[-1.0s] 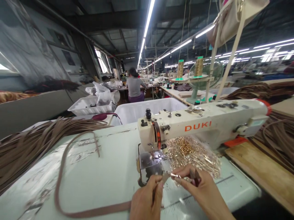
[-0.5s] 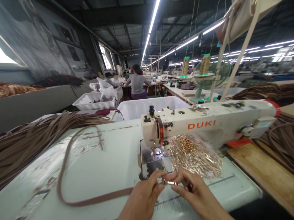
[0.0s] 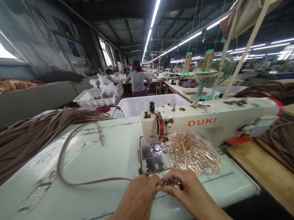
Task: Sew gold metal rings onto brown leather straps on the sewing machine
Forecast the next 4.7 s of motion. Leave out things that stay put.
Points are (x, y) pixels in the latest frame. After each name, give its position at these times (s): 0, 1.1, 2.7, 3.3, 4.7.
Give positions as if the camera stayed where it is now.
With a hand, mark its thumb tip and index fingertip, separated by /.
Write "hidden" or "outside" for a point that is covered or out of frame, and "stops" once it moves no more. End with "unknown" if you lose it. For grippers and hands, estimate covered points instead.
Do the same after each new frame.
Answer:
brown leather strap: (60, 174) (63, 153) (85, 129) (87, 129) (79, 134)
gold metal ring clasp: (164, 183) (157, 164) (154, 161) (155, 160) hidden
left hand: (154, 187)/(158, 192) (149, 158)/(151, 161) (151, 154)/(154, 152) (151, 153)/(154, 152) (152, 149)/(153, 151)
right hand: (162, 189)/(164, 186) (160, 162)/(156, 164) (161, 159)/(158, 157) unknown

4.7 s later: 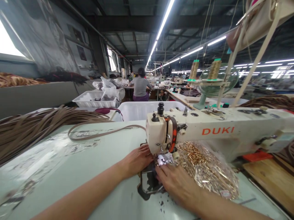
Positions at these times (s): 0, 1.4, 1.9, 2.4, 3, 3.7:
brown leather strap: (71, 136) (40, 165) (44, 161) (45, 178) (98, 190) (96, 188)
left hand: (155, 161)/(156, 162) (153, 162)/(157, 161) (154, 160)/(158, 160) (150, 172)/(157, 169) (151, 164)/(156, 165) (148, 165)/(153, 165)

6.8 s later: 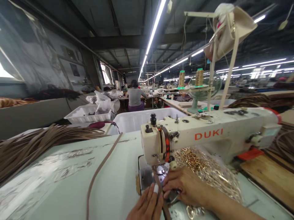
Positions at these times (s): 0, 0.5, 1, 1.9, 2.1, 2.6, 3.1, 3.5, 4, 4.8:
brown leather strap: (88, 202) outside outside (168, 218) stops
left hand: (154, 216)/(164, 197) (149, 215)/(162, 198) outside/(163, 199) (148, 219)/(163, 197) outside/(163, 197) outside/(163, 198) outside/(163, 197) outside/(163, 197) outside/(163, 196) outside/(163, 197)

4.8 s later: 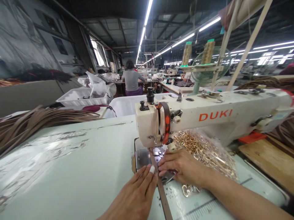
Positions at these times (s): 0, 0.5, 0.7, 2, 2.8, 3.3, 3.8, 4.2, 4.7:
brown leather strap: (163, 196) (161, 189) (160, 183) (146, 150) (127, 133) (123, 130) (123, 139) (129, 142) (128, 146)
left hand: (143, 199)/(159, 176) (163, 217)/(162, 176) (165, 213)/(160, 171) (151, 156)/(154, 149) (138, 165)/(151, 154) (140, 159)/(150, 158) (155, 219)/(154, 160) (153, 171)/(155, 166) (159, 189)/(160, 177)
right hand: (166, 173)/(160, 175) (167, 173)/(160, 175) (168, 172)/(161, 177) (161, 170)/(159, 172) (164, 169)/(156, 168) (165, 168)/(156, 167) (165, 168)/(156, 167) (166, 169)/(158, 169) (169, 169)/(158, 171)

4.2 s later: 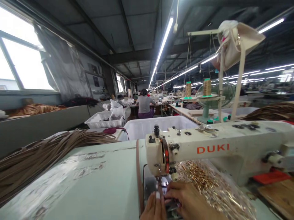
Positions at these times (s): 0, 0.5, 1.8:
brown leather strap: (138, 168) (138, 173) (132, 183)
left hand: (160, 205)/(163, 200) outside/(167, 215) unknown
right hand: (173, 204)/(164, 203) (175, 204)/(165, 204) (173, 205)/(167, 209)

